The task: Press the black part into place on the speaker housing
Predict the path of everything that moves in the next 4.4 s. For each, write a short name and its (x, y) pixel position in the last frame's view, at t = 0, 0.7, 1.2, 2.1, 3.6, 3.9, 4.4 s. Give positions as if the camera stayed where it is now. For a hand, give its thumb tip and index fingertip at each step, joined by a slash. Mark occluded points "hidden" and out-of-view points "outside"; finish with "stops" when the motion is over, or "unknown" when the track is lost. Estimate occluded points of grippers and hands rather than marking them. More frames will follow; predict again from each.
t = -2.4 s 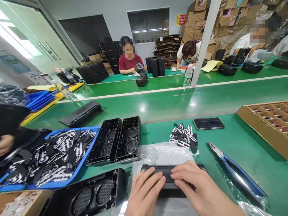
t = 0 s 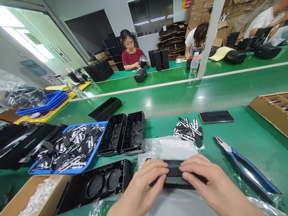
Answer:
small flat black part: (174, 171) (175, 174) (176, 173) (176, 177) (174, 168) (171, 167) (171, 170)
left hand: (164, 175)/(171, 174) (166, 186)/(174, 177) (162, 190)/(177, 180) (164, 176)/(165, 179) (167, 171)/(174, 172) (166, 167)/(170, 172) (166, 174)/(172, 175)
right hand: (184, 174)/(177, 175) (188, 179)/(177, 178) (188, 181)/(178, 177) (190, 176)/(189, 180) (180, 173)/(173, 171) (173, 162)/(174, 169) (174, 163)/(175, 171)

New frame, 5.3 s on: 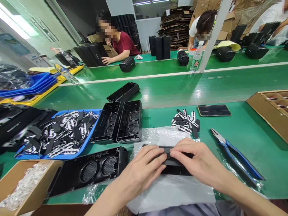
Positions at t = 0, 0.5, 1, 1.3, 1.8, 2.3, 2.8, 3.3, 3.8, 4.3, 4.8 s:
black speaker housing: (170, 161) (171, 161) (171, 161) (172, 160) (172, 162) (176, 165) (187, 164) (182, 163) (175, 162) (171, 159) (170, 160)
small flat black part: (169, 156) (170, 154) (169, 156) (170, 159) (172, 166) (177, 169) (187, 165) (185, 165) (182, 166) hidden hidden
left hand: (162, 166)/(168, 157) (165, 155)/(171, 157) (164, 159)/(172, 160) (165, 168)/(169, 161) (162, 175)/(169, 168) (167, 173)/(176, 168) (185, 163)/(190, 170) (179, 166)/(188, 162) (177, 173)/(184, 170) (178, 172)/(182, 168) (175, 177)/(182, 167)
right hand: (173, 152)/(172, 164) (171, 147)/(170, 157) (173, 156)/(169, 160) (175, 164)/(170, 162) (183, 169)/(176, 168) (194, 171)/(188, 164) (202, 166)/(196, 163) (204, 168)/(195, 167) (198, 178)/(189, 173) (193, 173)/(186, 168) (193, 172)/(186, 167)

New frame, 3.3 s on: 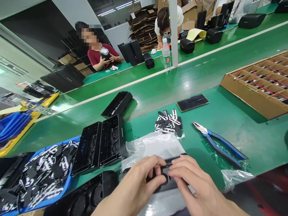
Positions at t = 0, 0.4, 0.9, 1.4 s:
black speaker housing: (160, 176) (154, 177) (151, 173) (151, 174)
left hand: (162, 177)/(167, 172) (157, 188)/(164, 183) (158, 186)/(163, 180) (153, 195)/(163, 178)
right hand: (180, 176)/(170, 178) (179, 186)/(168, 185) (175, 181)/(166, 178) (176, 180)/(167, 178)

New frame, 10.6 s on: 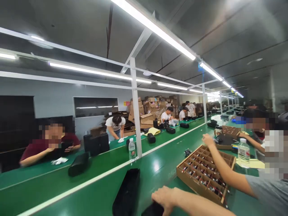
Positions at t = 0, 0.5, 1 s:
black smartphone: (153, 211) (158, 215) outside
right hand: outside/(154, 202) outside/(156, 205) outside/(156, 208)

